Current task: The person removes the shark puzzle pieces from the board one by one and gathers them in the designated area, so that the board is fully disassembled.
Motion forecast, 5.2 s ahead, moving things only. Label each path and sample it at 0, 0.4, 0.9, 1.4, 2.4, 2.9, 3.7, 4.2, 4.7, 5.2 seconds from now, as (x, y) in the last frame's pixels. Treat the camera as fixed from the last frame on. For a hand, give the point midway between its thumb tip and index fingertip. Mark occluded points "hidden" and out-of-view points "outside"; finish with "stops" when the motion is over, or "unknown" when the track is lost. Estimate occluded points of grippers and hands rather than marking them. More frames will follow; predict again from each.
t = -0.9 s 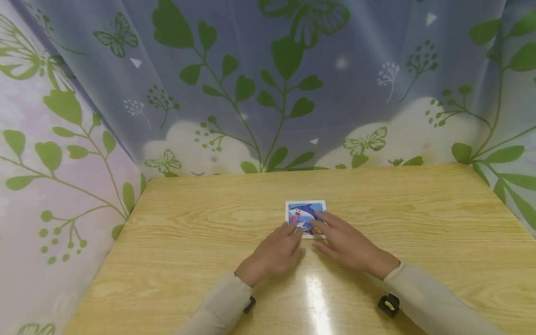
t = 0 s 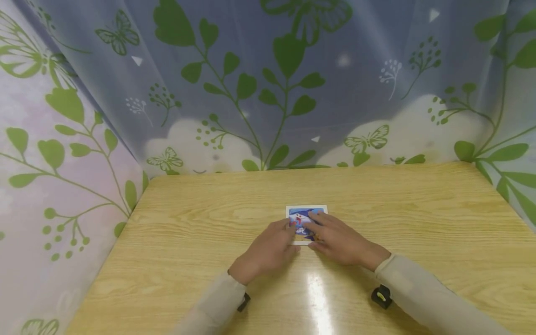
blue and white shark-snout puzzle piece: (295, 214) (295, 214) (295, 214) (295, 214) (296, 214) (296, 213) (296, 212) (294, 211) (266, 207) (253, 211)
left hand: (297, 232) (297, 229) (297, 227) (295, 224) (292, 213) (292, 214) (291, 209) (287, 205) (263, 203) (250, 207)

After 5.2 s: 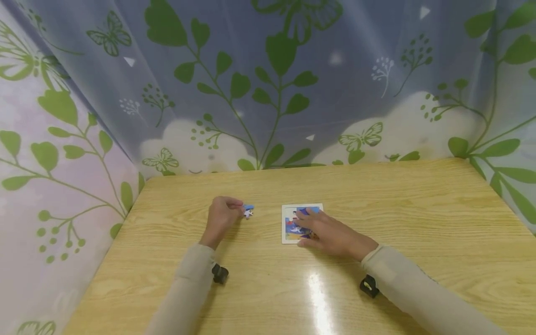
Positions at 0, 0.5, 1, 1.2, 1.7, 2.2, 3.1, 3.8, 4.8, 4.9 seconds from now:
red and blue shark-mouth puzzle piece: (290, 224) (290, 224) (290, 224) (290, 224) (293, 223) (292, 223) (291, 220) (271, 218) (247, 225) (247, 225)
left hand: (246, 206) (245, 207) (271, 211) (280, 214) (289, 218) (289, 219) (287, 213) (265, 211) (244, 219) (244, 219)

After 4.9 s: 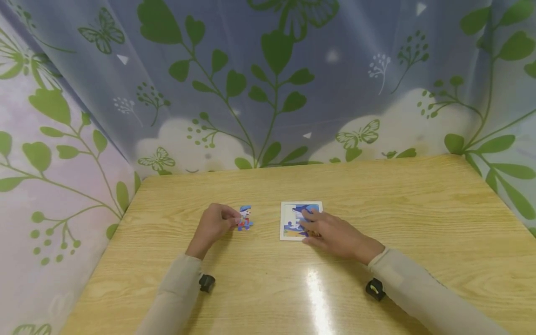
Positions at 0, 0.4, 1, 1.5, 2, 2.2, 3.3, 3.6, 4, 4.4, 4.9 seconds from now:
yellow and blue corner puzzle piece: (290, 232) (290, 232) (290, 232) (290, 232) (291, 231) (290, 231) (282, 228) (266, 228) (251, 231) (244, 235) (243, 236)
left hand: (242, 218) (242, 216) (262, 218) (281, 223) (286, 226) (286, 226) (276, 221) (262, 221) (248, 223) (241, 228) (241, 230)

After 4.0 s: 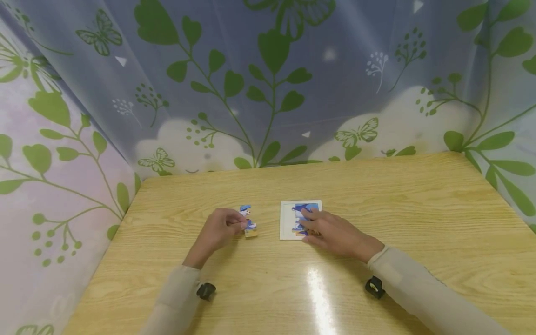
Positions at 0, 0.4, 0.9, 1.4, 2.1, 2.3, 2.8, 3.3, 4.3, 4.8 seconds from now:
left hand: (248, 222) (240, 228) (240, 230) (240, 229) (262, 216) (271, 213) (289, 210) (295, 210) (293, 206) (283, 202)

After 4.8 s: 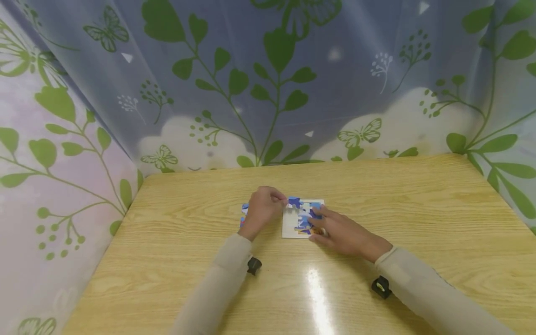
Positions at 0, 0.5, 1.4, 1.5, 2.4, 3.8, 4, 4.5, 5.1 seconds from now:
dark blue shark-back puzzle piece: (293, 203) (275, 202) (265, 208) (265, 208) hidden (265, 208) stops
light blue and white shark-belly puzzle piece: (304, 220) (304, 220) (304, 220) (304, 220) (304, 220) (307, 217) (297, 216) (270, 215) (262, 220)
left hand: (285, 201) (267, 201) (258, 206) (258, 206) (279, 208) (300, 210) (291, 209) (266, 210) (260, 216)

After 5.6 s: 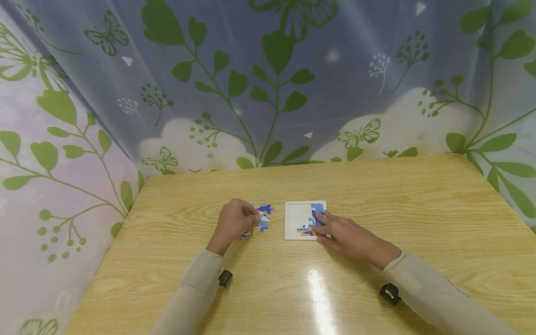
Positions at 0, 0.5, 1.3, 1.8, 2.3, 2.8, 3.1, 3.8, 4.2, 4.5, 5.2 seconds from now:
blue and orange seabed edge puzzle piece: (306, 231) (306, 231) (308, 231) (308, 231) (307, 230) (294, 228) (277, 226) (261, 235) (262, 236) (263, 237) hidden
left hand: (261, 215) (281, 220) (301, 226) (302, 225) (301, 222) (287, 220) (271, 219) (256, 228) (257, 229) (266, 223) (305, 211)

